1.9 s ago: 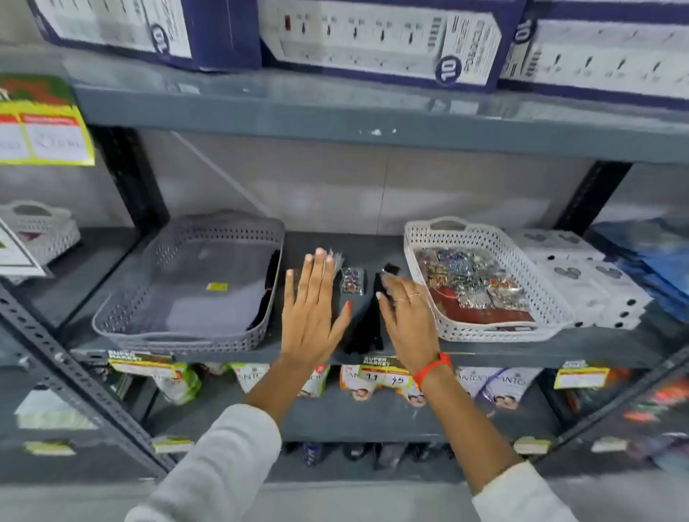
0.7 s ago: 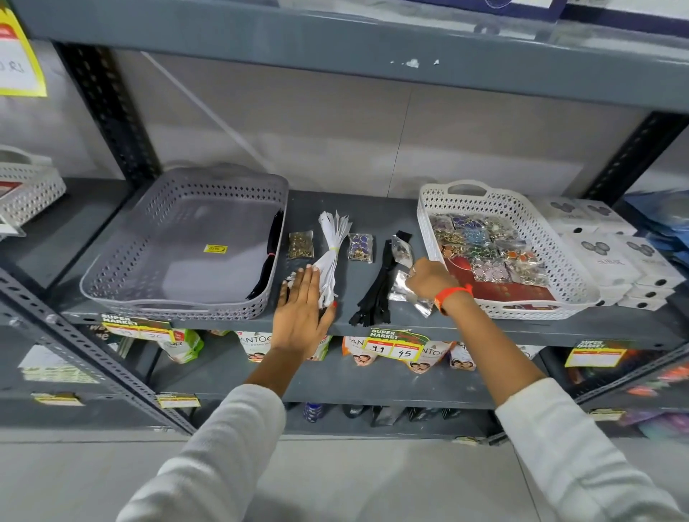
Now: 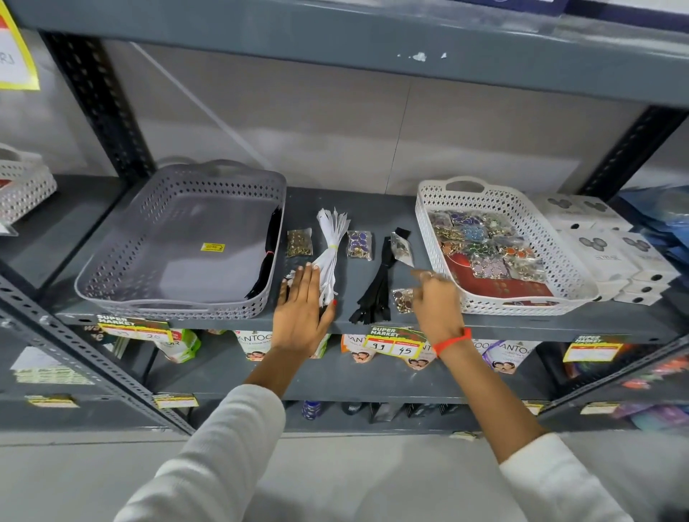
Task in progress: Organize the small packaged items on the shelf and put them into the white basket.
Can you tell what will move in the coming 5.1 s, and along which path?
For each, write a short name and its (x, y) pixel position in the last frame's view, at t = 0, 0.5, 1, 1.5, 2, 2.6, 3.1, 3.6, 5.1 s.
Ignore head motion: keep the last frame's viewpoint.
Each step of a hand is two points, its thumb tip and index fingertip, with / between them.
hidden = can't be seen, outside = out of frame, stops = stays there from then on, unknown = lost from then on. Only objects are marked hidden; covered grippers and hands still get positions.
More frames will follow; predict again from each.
orange bead packet: (401, 249) (400, 243) (399, 237) (390, 243) (410, 278) (405, 276) stops
blue bead packet: (360, 244) (360, 244) (360, 244) (360, 244) (360, 244) (350, 243) (355, 223) (403, 252) (406, 252)
gold bead packet: (299, 242) (299, 242) (299, 242) (299, 242) (299, 242) (299, 242) (299, 242) (299, 242) (393, 230)
right hand: (424, 287)/(416, 272) (399, 244)/(392, 242) (389, 256)/(400, 235) (394, 232)/(394, 225) (415, 260)/(407, 258) (355, 236)/(365, 234) (365, 221)/(367, 220) (413, 230)/(400, 231) (407, 217)/(400, 216)

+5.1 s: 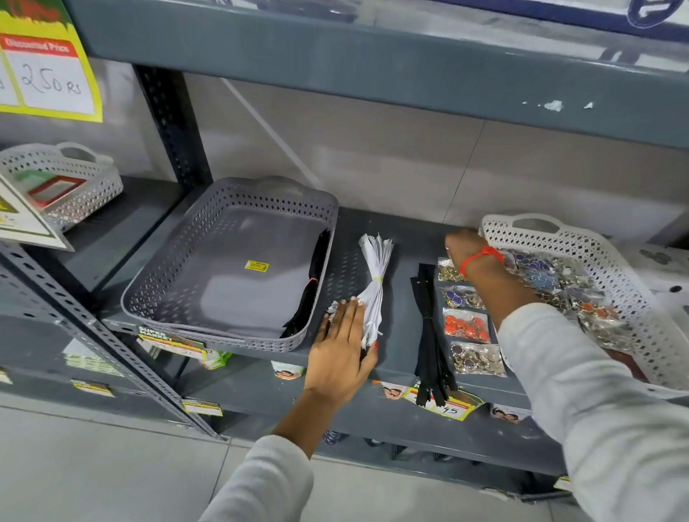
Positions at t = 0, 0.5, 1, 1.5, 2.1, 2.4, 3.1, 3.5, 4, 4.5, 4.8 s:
silver bead packet: (477, 358) (477, 358) (477, 358) (477, 358) (477, 358) (477, 358) (477, 358) (477, 358) (471, 365) (537, 293) (528, 314)
white zipper bundle: (376, 286) (374, 284) (362, 243) (354, 247) stops
black zipper bundle: (428, 334) (428, 334) (428, 334) (428, 334) (416, 312) (388, 253) (378, 255) stops
left hand: (372, 340)/(355, 307) (372, 341)/(354, 310) (375, 334)/(360, 308) (371, 346)/(361, 325) (385, 352)/(362, 324) (387, 345)/(362, 338) (394, 358)/(370, 311) (442, 379)/(424, 330) (450, 390)/(426, 329) stops
right hand: (466, 256)/(457, 253) (360, 285)/(381, 280) (355, 239)/(365, 236) (380, 246)/(389, 247) (416, 296)/(428, 292) (380, 241)/(397, 230) (471, 323)/(459, 331) (482, 346)/(466, 335) (489, 343)/(489, 363) (555, 271)/(540, 271) (549, 302)/(533, 301)

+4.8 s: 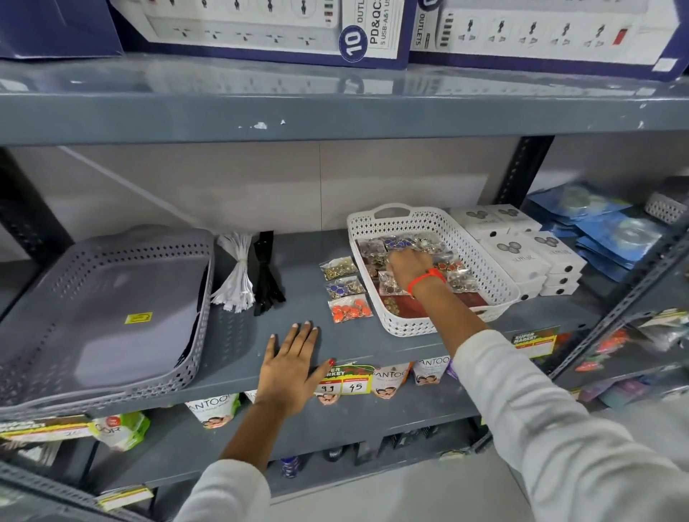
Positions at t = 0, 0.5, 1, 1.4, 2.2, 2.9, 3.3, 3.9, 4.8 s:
orange bead packet: (350, 310) (350, 310) (342, 319) (397, 273) (398, 291) (399, 307) stops
blue bead packet: (344, 287) (344, 287) (344, 287) (344, 287) (337, 288) (342, 263) (436, 295) (435, 298) (434, 304)
gold bead packet: (338, 268) (338, 268) (338, 268) (338, 268) (338, 268) (338, 268) (338, 268) (338, 268) (401, 238)
right hand: (403, 269)/(393, 272) (374, 260)/(361, 260) (359, 299)/(350, 300) (416, 257)/(407, 258) (349, 274)/(340, 275) (367, 255)/(368, 269) (441, 272)/(431, 271) (356, 242)/(338, 235) (414, 241)/(402, 235)

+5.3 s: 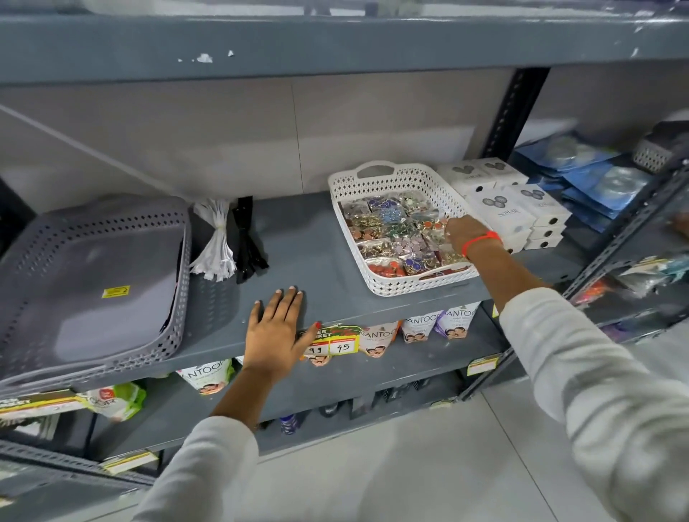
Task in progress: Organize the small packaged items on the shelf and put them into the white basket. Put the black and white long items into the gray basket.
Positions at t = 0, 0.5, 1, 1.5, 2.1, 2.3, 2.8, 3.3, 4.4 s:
white zipper bundle: (216, 239) (216, 239) (216, 239) (216, 239) (216, 239) (216, 239) (217, 227) (221, 204) (158, 272)
black zipper bundle: (245, 239) (245, 239) (239, 221) (236, 211) (165, 289) (162, 288) (163, 275) stops
left hand: (321, 322)/(299, 290) (273, 287)/(260, 264) (261, 243)/(236, 235) (242, 221)/(235, 230) (171, 302)/(163, 314) (163, 280)/(154, 306) (239, 250)/(214, 236) (212, 215)/(201, 206) (146, 281)/(144, 278)
right hand: (458, 237)/(454, 231) (343, 248)/(329, 237) (286, 290)/(297, 269) stops

